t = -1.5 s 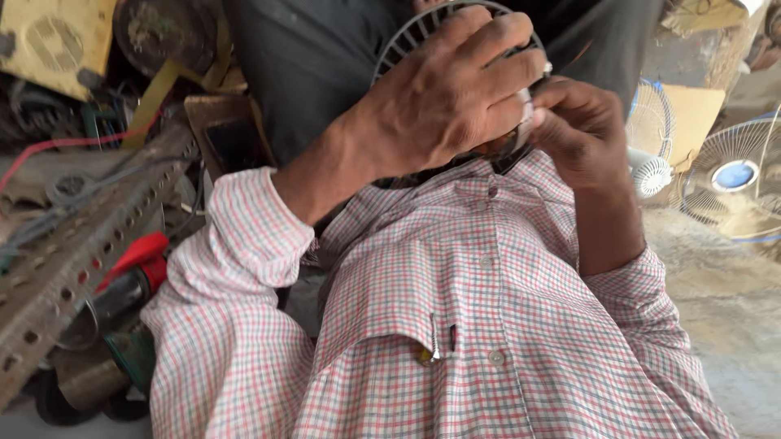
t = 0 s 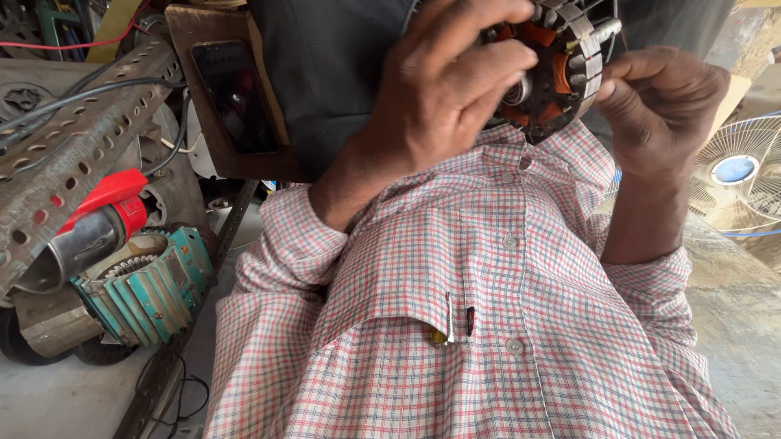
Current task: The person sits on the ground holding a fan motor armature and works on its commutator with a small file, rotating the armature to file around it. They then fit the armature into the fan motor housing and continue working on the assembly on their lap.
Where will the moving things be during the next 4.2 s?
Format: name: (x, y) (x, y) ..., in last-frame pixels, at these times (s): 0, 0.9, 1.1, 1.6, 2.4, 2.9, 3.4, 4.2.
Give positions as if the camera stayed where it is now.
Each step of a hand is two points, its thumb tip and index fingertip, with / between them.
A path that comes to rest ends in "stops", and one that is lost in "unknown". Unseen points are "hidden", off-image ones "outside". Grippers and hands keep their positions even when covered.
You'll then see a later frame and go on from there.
fan motor with copper windings and round slotted housing: (537, 59) (521, 51) (521, 46) (524, 55) (518, 48) (525, 53) (518, 55) (512, 52)
left hand: (521, 65)/(524, 52) (550, 103)/(565, 83) (556, 92)/(561, 79) (489, 124)/(475, 115) (408, 184)/(384, 173) (532, 71)/(538, 25) (508, 65)/(508, 49) (508, 58)/(510, 51)
right hand: (599, 86)/(607, 75) (585, 90)/(585, 84) (581, 93)/(581, 81) (590, 87)/(599, 66) (524, 121)/(577, 33) (609, 54)/(608, 27) (583, 52)/(589, 21) (550, 57)/(552, 29)

